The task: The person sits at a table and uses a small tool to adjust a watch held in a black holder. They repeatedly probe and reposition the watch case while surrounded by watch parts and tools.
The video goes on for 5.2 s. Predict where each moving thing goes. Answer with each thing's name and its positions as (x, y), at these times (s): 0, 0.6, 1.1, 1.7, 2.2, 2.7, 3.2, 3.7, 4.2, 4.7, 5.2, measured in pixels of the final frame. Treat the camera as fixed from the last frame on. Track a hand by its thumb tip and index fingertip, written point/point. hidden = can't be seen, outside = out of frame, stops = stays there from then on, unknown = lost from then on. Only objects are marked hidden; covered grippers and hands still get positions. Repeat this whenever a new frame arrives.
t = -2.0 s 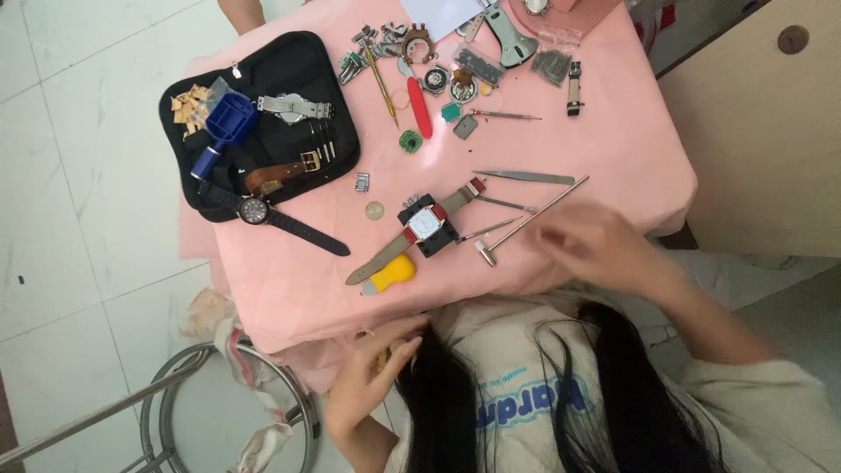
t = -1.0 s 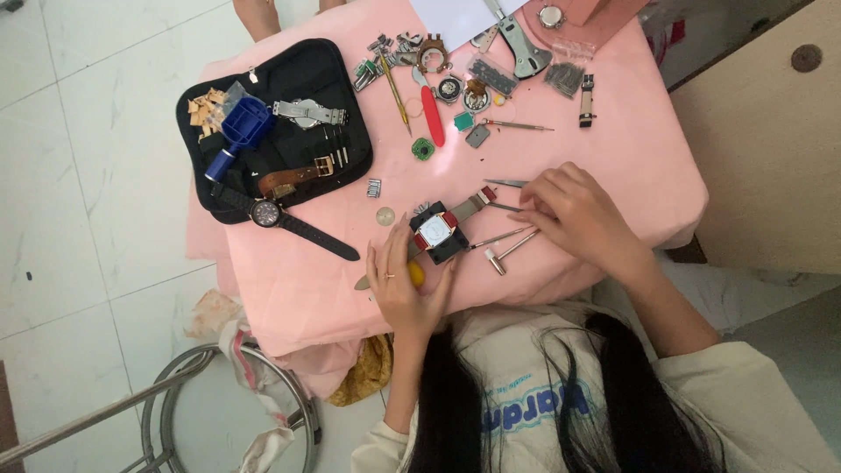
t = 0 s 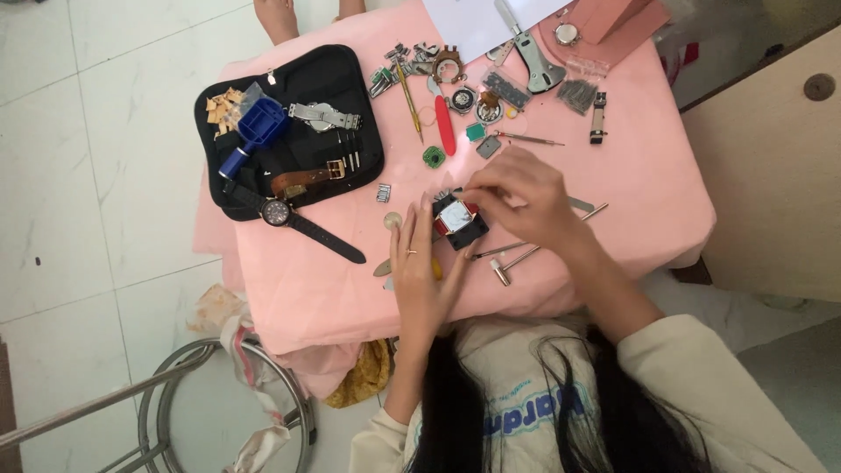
small silver screwdriver: (470, 192) (468, 193) (468, 193) (464, 196) (463, 200) (461, 216) (448, 220) (448, 216) (447, 219) (444, 224) (456, 224)
left hand: (473, 246)/(428, 201) (469, 247)/(430, 204) (469, 248)/(430, 204) (469, 249)/(429, 204) (469, 249)/(429, 204) (470, 248)/(430, 201) (468, 248)/(428, 204) (469, 248)/(428, 204) (470, 249)/(428, 205) (439, 255)/(405, 212) (471, 257)/(458, 223)
right hand: (460, 189)/(465, 189) (462, 200)/(465, 198) (462, 197)/(470, 201) (465, 197)/(472, 205) (455, 203)/(469, 205) (450, 216)/(455, 218) (442, 221)/(452, 220) (442, 220)/(455, 216) (442, 220)/(456, 222) (438, 222)/(455, 224) (444, 231)/(455, 231)

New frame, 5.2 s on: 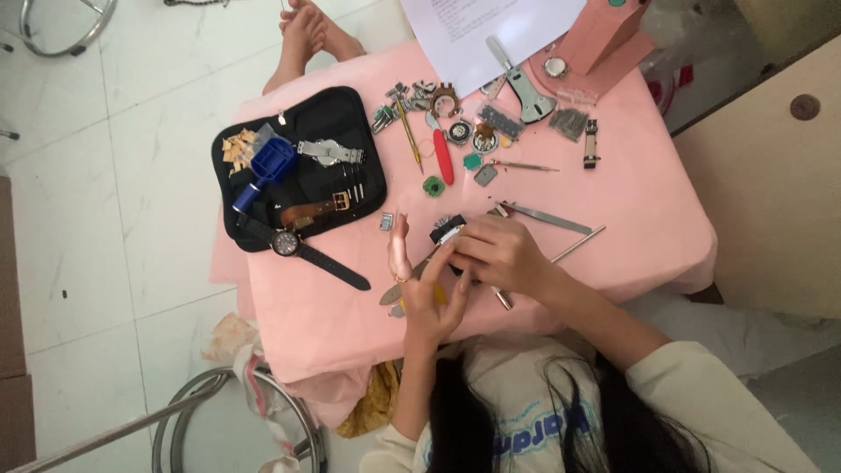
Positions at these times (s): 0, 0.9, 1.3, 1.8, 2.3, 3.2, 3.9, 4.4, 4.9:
left hand: (469, 274)/(455, 241) (469, 260)/(449, 236) (470, 260)/(451, 237) (468, 262)/(451, 238) (463, 258)/(451, 236) (459, 256)/(449, 237) (467, 263)/(458, 242) stops

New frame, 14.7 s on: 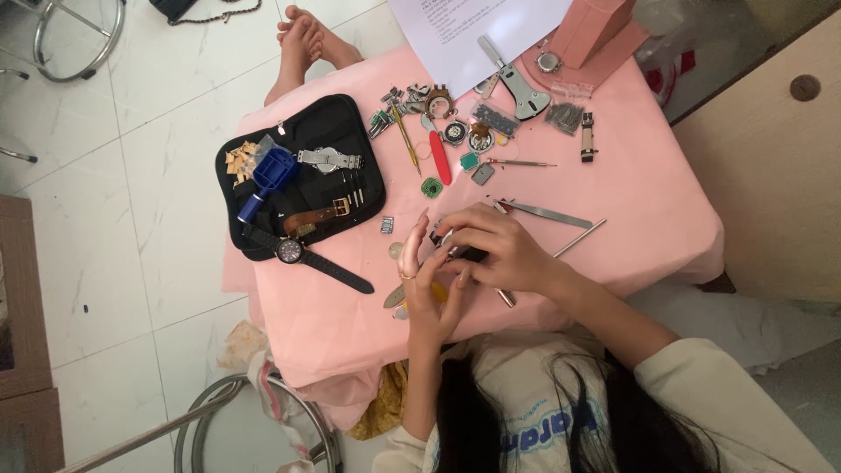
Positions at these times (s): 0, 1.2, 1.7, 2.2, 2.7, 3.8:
left hand: (468, 271)/(449, 248) (465, 269)/(448, 249) (464, 266)/(446, 249) (465, 269)/(450, 252) (466, 267)/(445, 252) (468, 262)/(438, 228)

